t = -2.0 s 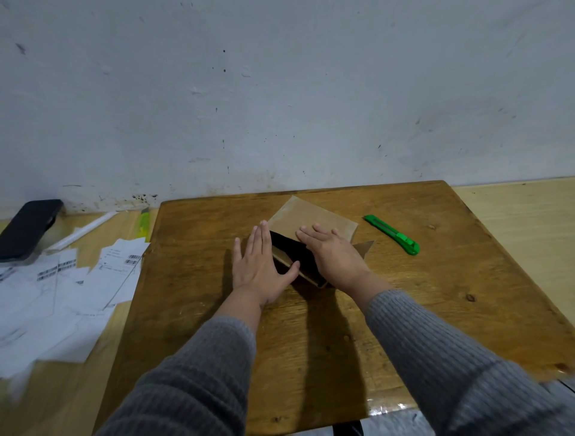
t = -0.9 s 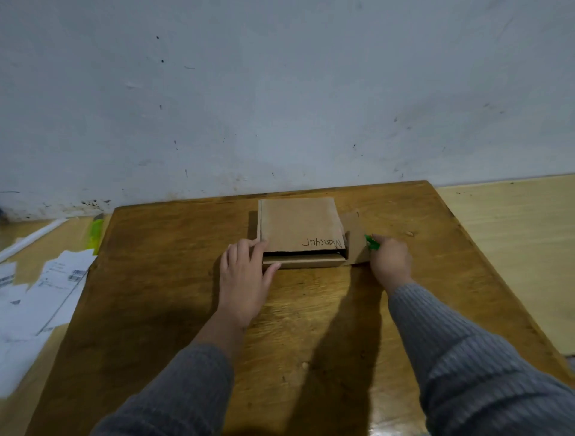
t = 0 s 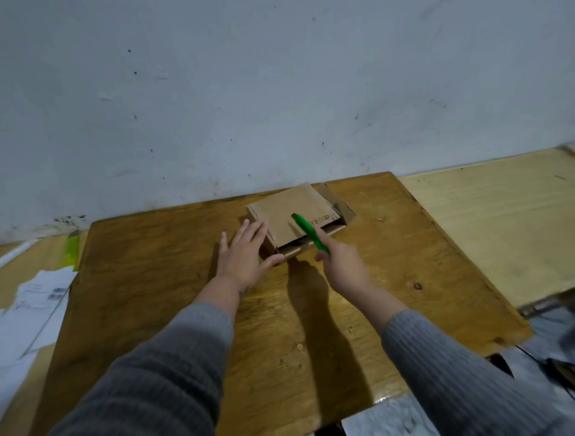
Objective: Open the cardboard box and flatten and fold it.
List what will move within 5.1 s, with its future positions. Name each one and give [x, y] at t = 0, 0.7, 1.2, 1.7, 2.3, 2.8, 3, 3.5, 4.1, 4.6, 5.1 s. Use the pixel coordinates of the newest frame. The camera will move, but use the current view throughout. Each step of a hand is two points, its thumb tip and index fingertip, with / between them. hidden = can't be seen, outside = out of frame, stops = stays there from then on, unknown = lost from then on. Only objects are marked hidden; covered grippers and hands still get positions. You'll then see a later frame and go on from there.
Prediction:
brown cardboard box: [295, 218] [294, 216] [296, 219] [299, 216] [303, 214] [289, 220] [288, 221] [271, 253] [273, 254] [279, 250] [299, 253]
green utility knife: [311, 233] [281, 252] [316, 248] [388, 224] [389, 207] [393, 223] stops
left hand: [283, 251]/[265, 217] [285, 254]/[265, 218] [289, 256]/[265, 220] [312, 241]/[290, 213] [315, 222]/[292, 202] [302, 231]/[280, 208] [286, 235]/[252, 213] [249, 259]/[207, 243] [250, 282]/[216, 254] [243, 262]/[213, 237] [251, 238]/[255, 236]
right hand: [324, 251]/[317, 220] [301, 260]/[291, 235] [323, 252]/[322, 231] [391, 234]/[391, 228] [382, 209]/[379, 201] [316, 232]/[298, 208] [306, 234]/[291, 217] [275, 261]/[262, 244] [279, 286]/[249, 265] [284, 259]/[251, 235] [304, 247]/[276, 231]

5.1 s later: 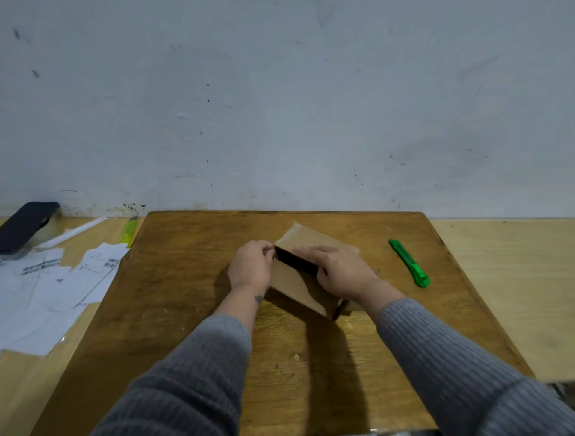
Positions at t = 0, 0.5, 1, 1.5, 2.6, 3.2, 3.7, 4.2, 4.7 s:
brown cardboard box: [311, 268] [327, 266] [331, 268] [324, 265] [335, 259] [321, 265] [316, 265] [309, 272] [296, 294]
left hand: [271, 246]/[275, 246] [287, 264]/[288, 251] [278, 263]/[285, 251] [293, 255]/[285, 248] [370, 286]/[339, 249] [337, 264]/[325, 254] [341, 259]/[326, 253] [309, 297]/[298, 274] [294, 325]/[263, 283]
right hand: [317, 263]/[294, 244] [314, 278]/[299, 250] [326, 270]/[306, 244] [335, 265]/[309, 232] [390, 264]/[392, 210] [370, 283]/[377, 245] [361, 275]/[358, 257] [333, 284]/[336, 262] [317, 334]/[321, 283]

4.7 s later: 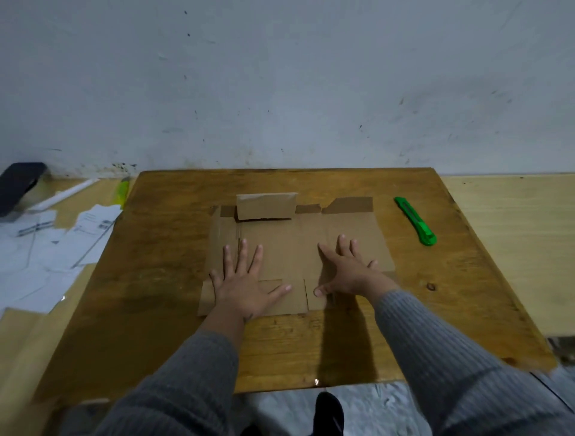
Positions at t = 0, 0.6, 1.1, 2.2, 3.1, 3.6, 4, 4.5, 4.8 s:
brown cardboard box: [294, 253] [281, 254] [290, 250] [293, 238] [294, 245] [305, 254] [310, 261] [310, 259] [307, 254]
left hand: [291, 284]/[260, 242] [261, 243]/[257, 207] [269, 253]/[233, 210] [277, 245]/[239, 207] [287, 296]/[278, 266] [321, 319]/[306, 310] [315, 331]/[289, 298] [319, 332]/[279, 284] [300, 309]/[291, 285]
right hand: [316, 293]/[321, 242] [300, 257]/[290, 222] [268, 220]/[265, 190] [269, 207]/[271, 188] [321, 268]/[319, 243] [337, 312]/[320, 296] [341, 328]/[330, 297] [342, 323]/[360, 273] [351, 291]/[346, 288]

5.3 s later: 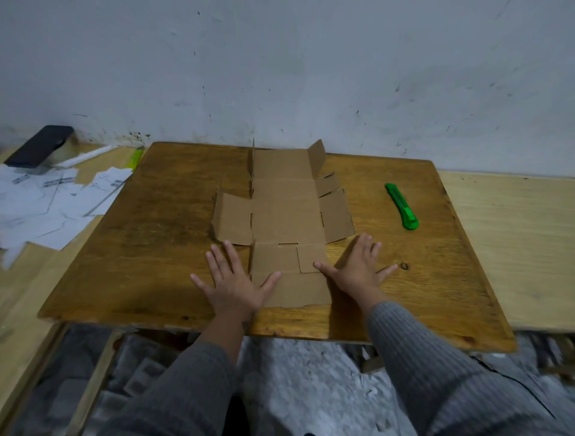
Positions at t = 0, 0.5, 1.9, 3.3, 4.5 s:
brown cardboard box: [287, 222] [286, 221] [282, 204] [280, 196] [280, 193]
left hand: [278, 268]/[224, 238] [286, 267]/[266, 222] [259, 258]/[265, 241] [252, 219]/[239, 193] [276, 197]/[263, 177]
right hand: [316, 262]/[367, 232] [313, 260]/[320, 226] [327, 256]/[315, 237] [317, 219]/[323, 199] [297, 222]/[301, 205]

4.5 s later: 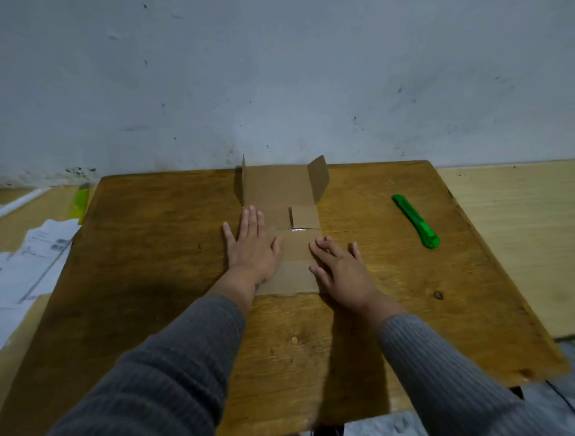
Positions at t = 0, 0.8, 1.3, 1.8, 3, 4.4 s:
brown cardboard box: [283, 228] [284, 228] [283, 228] [282, 232] [239, 280] [315, 272]
left hand: [280, 234]/[258, 210] [283, 233]/[258, 204] [291, 233]/[263, 201] [280, 248]/[269, 210] [219, 280]/[196, 255] [300, 276]/[268, 226]
right hand: [312, 264]/[311, 239] [296, 190]/[294, 193] [290, 199]/[313, 165] [323, 187]/[332, 157] [248, 304]/[232, 273] [355, 269]/[367, 231]

